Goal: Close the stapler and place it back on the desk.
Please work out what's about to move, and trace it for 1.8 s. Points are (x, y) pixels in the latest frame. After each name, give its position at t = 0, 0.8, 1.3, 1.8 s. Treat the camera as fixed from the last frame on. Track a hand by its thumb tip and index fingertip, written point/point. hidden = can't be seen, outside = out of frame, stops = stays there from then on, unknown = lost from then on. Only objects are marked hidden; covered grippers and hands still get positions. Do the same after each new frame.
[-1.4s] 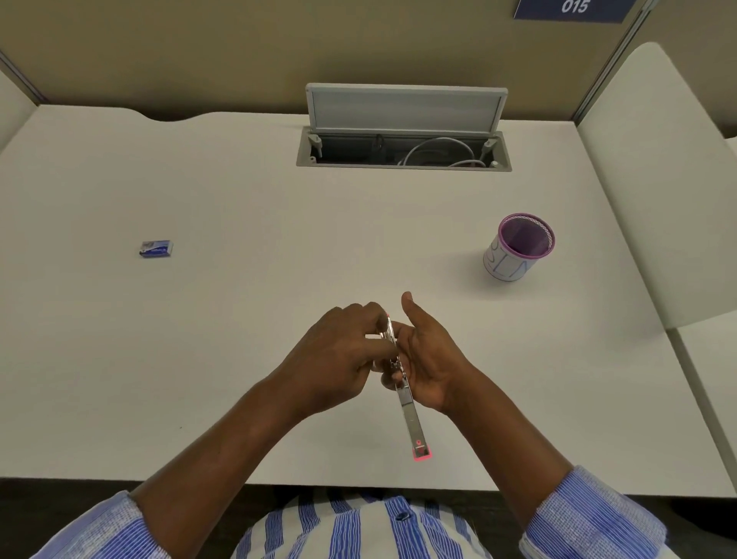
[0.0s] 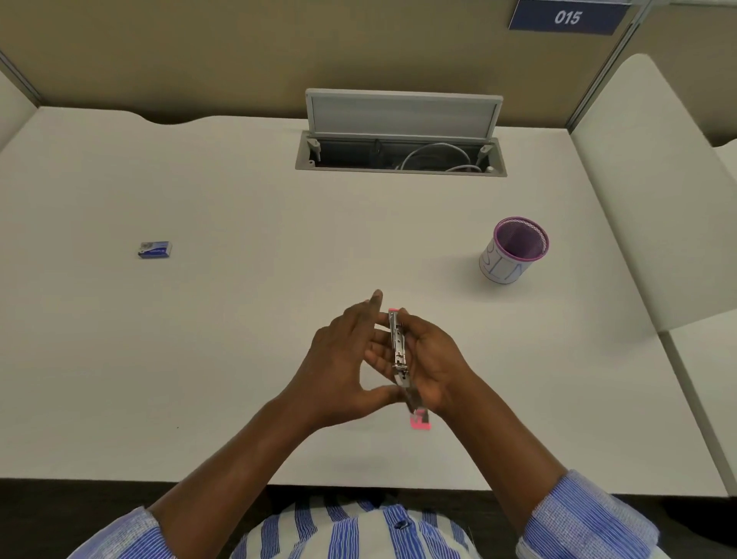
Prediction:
small pink and silver stapler: (402, 367) (392, 352) (397, 309) (389, 288)
left hand: (411, 390)/(380, 289) (397, 361)/(391, 321) (338, 361)/(319, 330) (321, 362)/(305, 343)
right hand: (396, 307)/(363, 320) (393, 311)/(361, 333) (383, 310)/(408, 302) (380, 285)/(408, 283)

